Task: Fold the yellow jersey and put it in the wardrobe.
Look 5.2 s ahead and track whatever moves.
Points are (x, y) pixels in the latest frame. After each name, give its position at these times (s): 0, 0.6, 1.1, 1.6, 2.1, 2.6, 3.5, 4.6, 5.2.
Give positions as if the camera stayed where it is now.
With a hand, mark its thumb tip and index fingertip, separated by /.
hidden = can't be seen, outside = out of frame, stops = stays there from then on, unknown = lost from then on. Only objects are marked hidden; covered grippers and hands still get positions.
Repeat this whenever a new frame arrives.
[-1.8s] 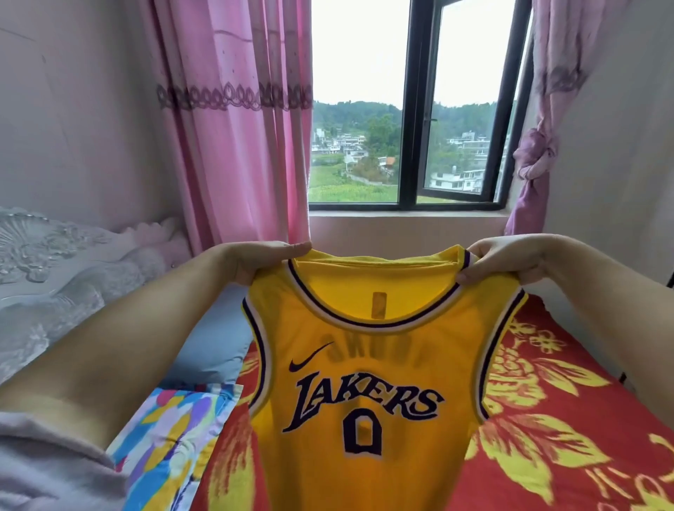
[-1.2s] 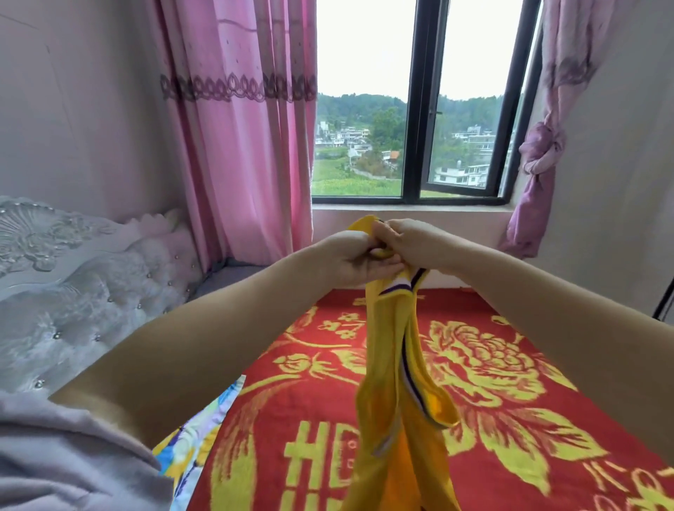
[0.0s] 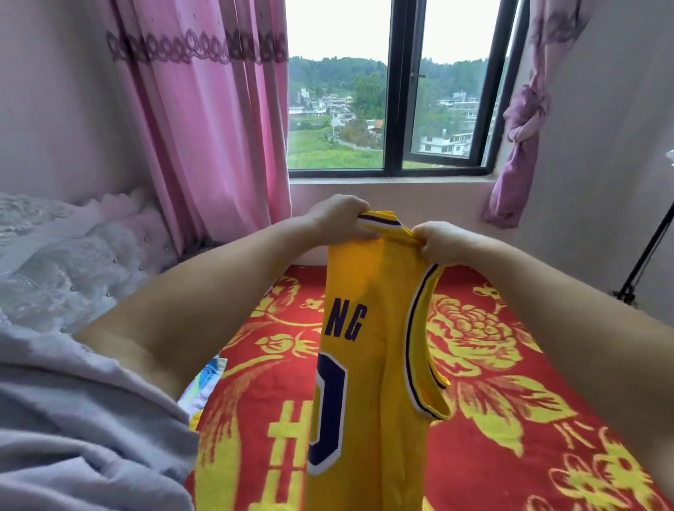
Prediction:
yellow Lakers jersey: (374, 363) (393, 283) (384, 452) (385, 473) (384, 456) (386, 464) (393, 460) (390, 468) (394, 442)
left hand: (379, 233)/(363, 229) (373, 232)/(364, 222) outside outside (419, 489)/(404, 484) outside/(437, 509) outside/(437, 481) outside (349, 464)/(347, 464)
right hand: (424, 250)/(412, 256) (426, 220)/(420, 227) outside outside (432, 392)/(424, 394) (412, 381)/(421, 373) (440, 375)/(442, 369) outside (419, 493)/(425, 480)

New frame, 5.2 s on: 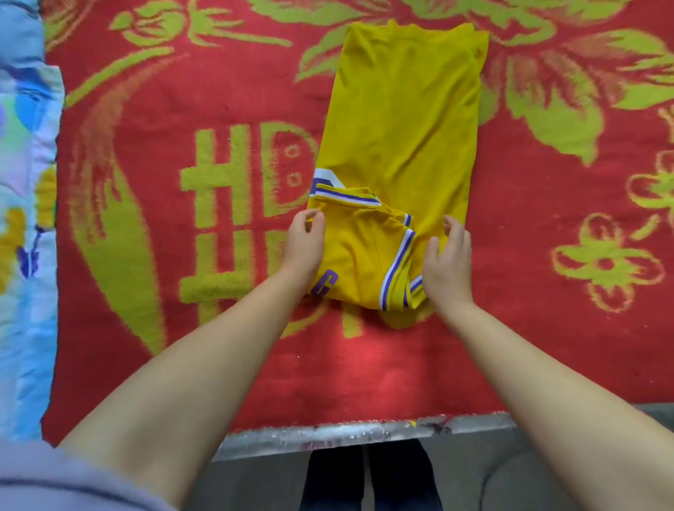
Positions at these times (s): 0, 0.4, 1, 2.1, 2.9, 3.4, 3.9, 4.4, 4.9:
yellow Lakers jersey: (395, 174) (393, 174) (393, 239) (390, 223) (395, 279) (386, 245) (387, 239) (403, 192) outside
left hand: (320, 216)/(318, 215) (325, 281)/(346, 250) (333, 268)/(334, 273) (331, 280)/(302, 254) (330, 304)/(331, 310) (326, 209)/(308, 179) (354, 279)/(371, 240) (330, 201)/(373, 145) outside
right hand: (434, 239)/(443, 221) (391, 302)/(376, 263) (424, 282)/(416, 271) (411, 330)/(398, 280) (468, 294)/(449, 310) (438, 198)/(447, 169) (413, 274)/(392, 239) (468, 187)/(423, 147) outside

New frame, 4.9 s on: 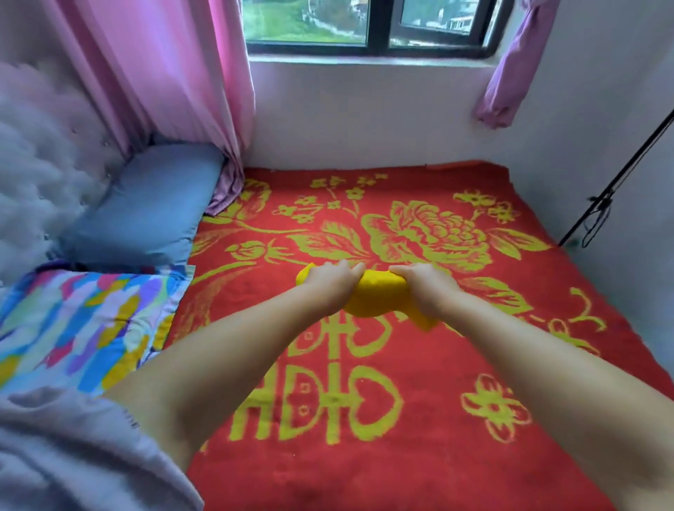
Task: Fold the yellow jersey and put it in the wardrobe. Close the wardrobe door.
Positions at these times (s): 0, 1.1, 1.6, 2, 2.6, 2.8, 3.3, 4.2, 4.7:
yellow Lakers jersey: (374, 292) hidden hidden hidden outside outside hidden hidden hidden

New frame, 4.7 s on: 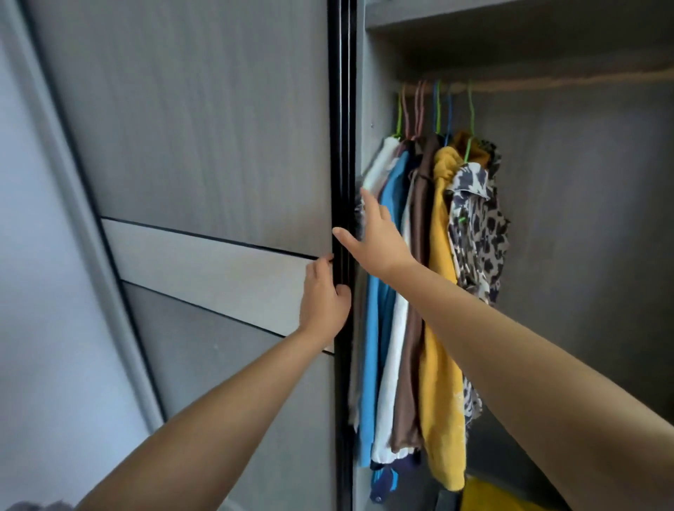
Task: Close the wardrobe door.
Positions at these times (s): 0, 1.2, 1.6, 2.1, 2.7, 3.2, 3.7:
grey sliding wardrobe door: (216, 269) (266, 286) (351, 309) (469, 297) (607, 301) (625, 312) (605, 285)
left hand: (336, 286)/(330, 256) (399, 299)/(406, 272) (459, 296)/(492, 257) (529, 302)/(604, 242) outside outside outside
right hand: (336, 227)/(361, 189) (411, 229)/(430, 203) (548, 246)/(568, 219) outside outside outside outside

